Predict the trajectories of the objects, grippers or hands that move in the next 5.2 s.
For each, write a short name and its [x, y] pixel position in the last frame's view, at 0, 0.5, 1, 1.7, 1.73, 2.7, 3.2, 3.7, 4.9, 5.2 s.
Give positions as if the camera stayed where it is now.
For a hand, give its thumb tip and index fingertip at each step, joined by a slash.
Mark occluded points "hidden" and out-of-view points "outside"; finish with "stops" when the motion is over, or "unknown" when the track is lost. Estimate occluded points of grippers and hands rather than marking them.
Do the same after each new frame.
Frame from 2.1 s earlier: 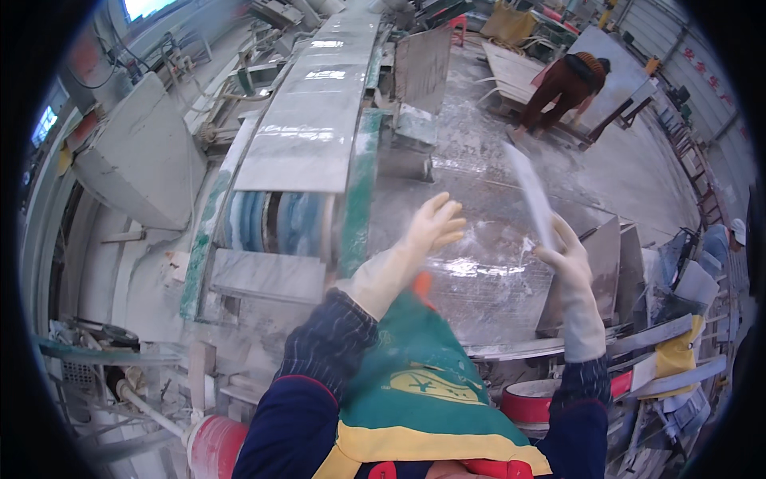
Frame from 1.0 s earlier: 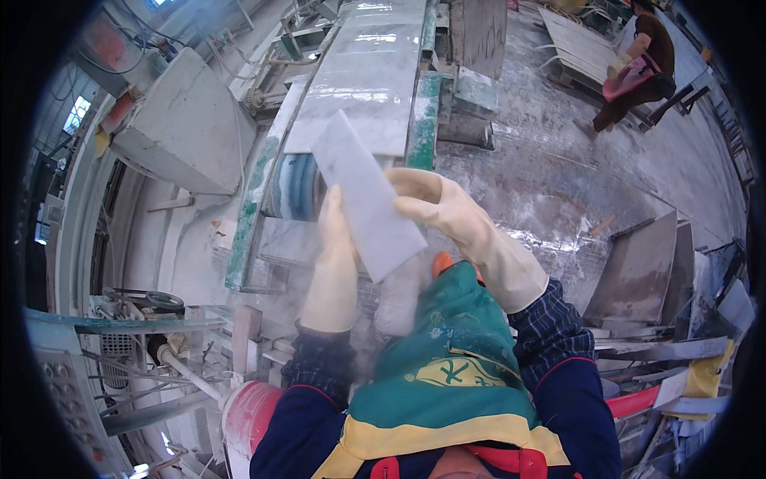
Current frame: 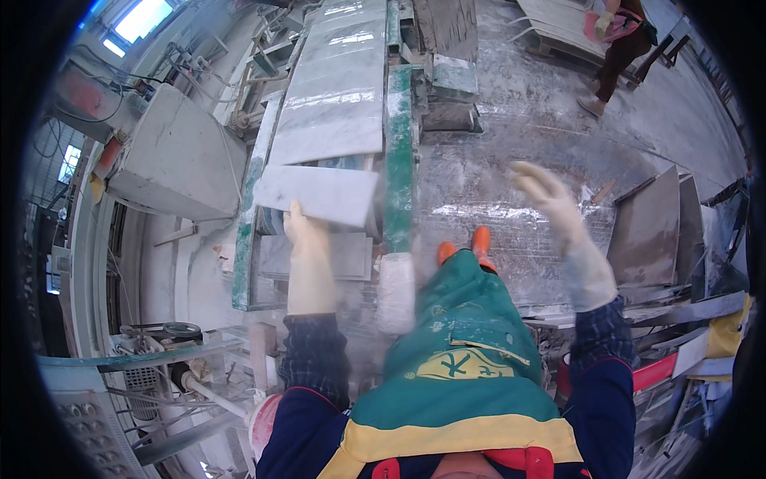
white rectangular marble tile: [317, 194] [319, 174] [319, 173] [320, 173] [320, 173] [319, 167] [315, 170] [322, 159] [333, 146] [333, 146]
white rectangular marble tile: [691, 353] [691, 353] [691, 353] [691, 353] [691, 353] [691, 353] [691, 353] [691, 353] [676, 360] [674, 360]
left hand: [294, 201]/[292, 194] [307, 185]/[297, 183] [305, 184]/[295, 180] [306, 181]/[302, 178] [306, 181]/[304, 179] [282, 181]/[299, 190] [283, 178]/[295, 188] [288, 169]/[299, 188] [426, 168]/[430, 156] [430, 170]/[432, 158]
right hand: [527, 184]/[522, 170] [690, 332]/[693, 334] [667, 365]/[672, 369] [662, 367]/[669, 371] [662, 367]/[668, 371] [668, 359]/[671, 366] [664, 362]/[670, 367] [659, 358]/[666, 365] [645, 362]/[658, 374] [641, 361]/[657, 366]

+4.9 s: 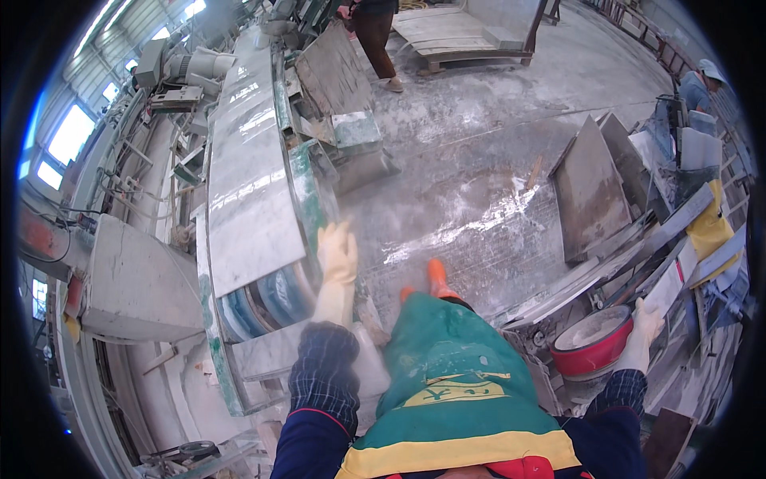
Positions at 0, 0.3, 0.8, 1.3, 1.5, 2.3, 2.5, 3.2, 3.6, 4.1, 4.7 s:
white rectangular marble tile: [666, 289] [664, 288] [640, 201] [271, 258] [252, 288] [262, 283] [263, 283] [262, 278] [261, 277] [259, 277] [250, 279]
left hand: [350, 236]/[349, 223] [354, 236]/[353, 224] [362, 227]/[358, 214] [273, 268]/[265, 252] [242, 304]/[233, 298] [258, 298]/[249, 294] [257, 297]/[249, 293] [255, 293]/[253, 289] [244, 293]/[247, 291] [244, 292]/[251, 294] [294, 250]/[268, 240]
right hand: [638, 305]/[657, 306] [634, 306]/[653, 300] [626, 240]/[638, 224] [336, 275]/[300, 247] [348, 249]/[331, 207] [665, 279]/[672, 277] [660, 278]/[666, 276] [652, 275]/[657, 272] [646, 278]/[652, 275] [649, 276]/[660, 271] [655, 285]/[665, 284]

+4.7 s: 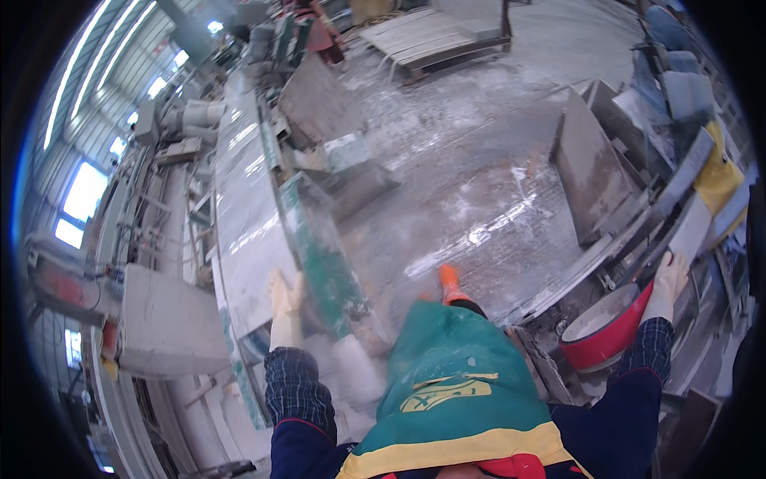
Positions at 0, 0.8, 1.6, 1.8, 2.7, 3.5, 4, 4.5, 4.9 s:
white rectangular marble tile: [259, 307] [263, 290] stops
left hand: [296, 277]/[274, 271] [294, 272]/[270, 266] [338, 273]/[327, 255] [339, 273]/[328, 256] [340, 272]/[331, 257] [341, 273]/[333, 258] stops
right hand: [669, 253]/[681, 250] [654, 262]/[671, 256] [658, 266]/[675, 255] [658, 268]/[676, 256] [653, 276]/[672, 263] [654, 281]/[671, 270] [657, 266]/[681, 264] [664, 266]/[670, 264] [686, 213]/[690, 219]

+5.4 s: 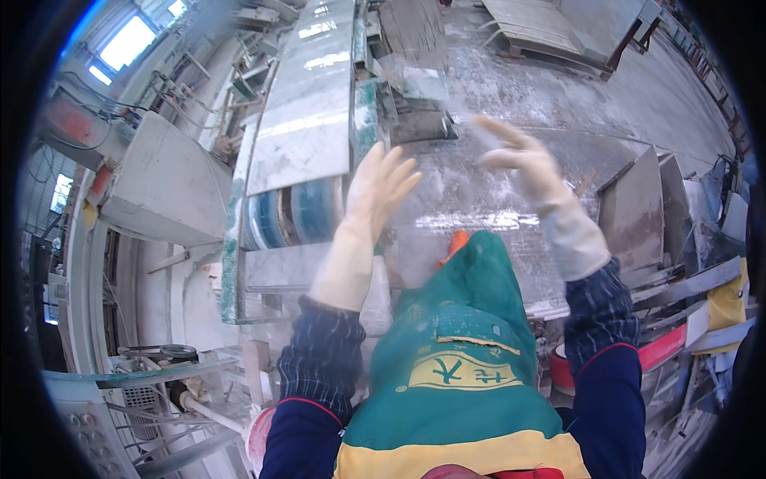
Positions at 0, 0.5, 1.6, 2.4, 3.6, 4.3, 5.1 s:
white rectangular marble tile: [481, 150] [285, 204] [295, 199] [298, 178] stops
left hand: [391, 170]/[397, 146] [275, 210]/[276, 210] [291, 204]/[293, 210] [389, 180]/[390, 162] [366, 182]/[371, 166] [378, 178]/[383, 170] [391, 186]/[394, 171]
right hand: [492, 167]/[484, 125] [404, 165]/[398, 129] [662, 347]/[671, 347] [663, 325]/[667, 326] [669, 325]/[671, 329] [661, 326]/[662, 331] [665, 330]/[672, 332]

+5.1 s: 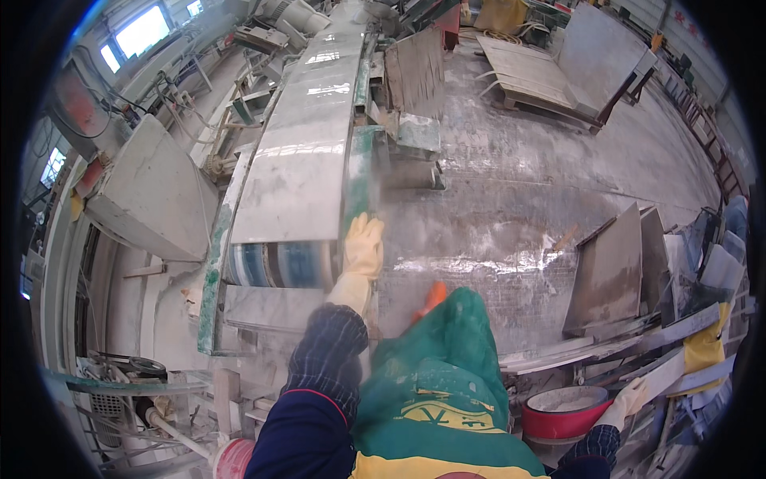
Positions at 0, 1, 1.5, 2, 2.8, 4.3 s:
left hand: [377, 238]/[382, 224] [374, 239]/[381, 229] [378, 241]/[382, 229] [377, 240]/[383, 230] [378, 240]/[383, 230] [354, 237]/[361, 225]
right hand: [639, 379]/[646, 380] [630, 383]/[639, 384] [625, 386]/[635, 385] [620, 387]/[632, 386] [614, 390]/[626, 391] [641, 373]/[650, 377]

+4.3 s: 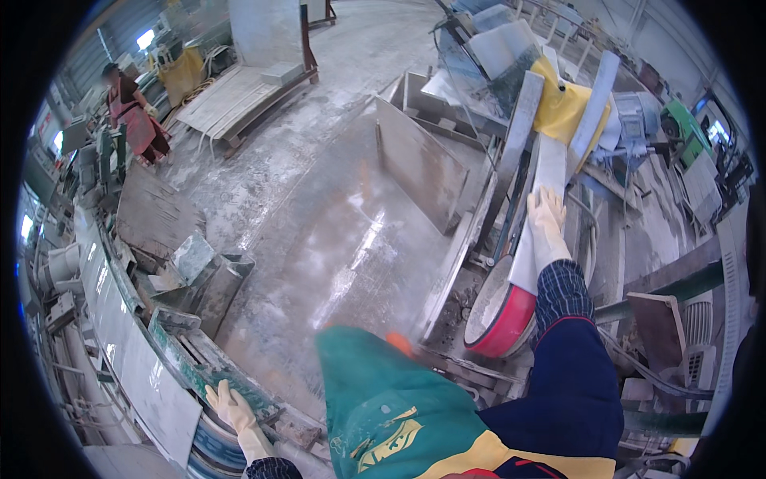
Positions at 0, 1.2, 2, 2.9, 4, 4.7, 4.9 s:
white rectangular marble tile: [533, 242] [486, 212] [210, 448] [203, 435] [192, 438] stops
left hand: [230, 394]/[223, 383] [230, 370]/[224, 363] [216, 456]/[208, 457] [206, 444]/[206, 445] [227, 397]/[215, 385] [244, 383]/[236, 372] [243, 381]/[239, 375]
right hand: [529, 197]/[542, 187] [499, 230]/[513, 196] [236, 376]/[206, 358] [538, 200]/[544, 188] [538, 203]/[546, 193] [529, 204]/[541, 194] [530, 205]/[542, 195]

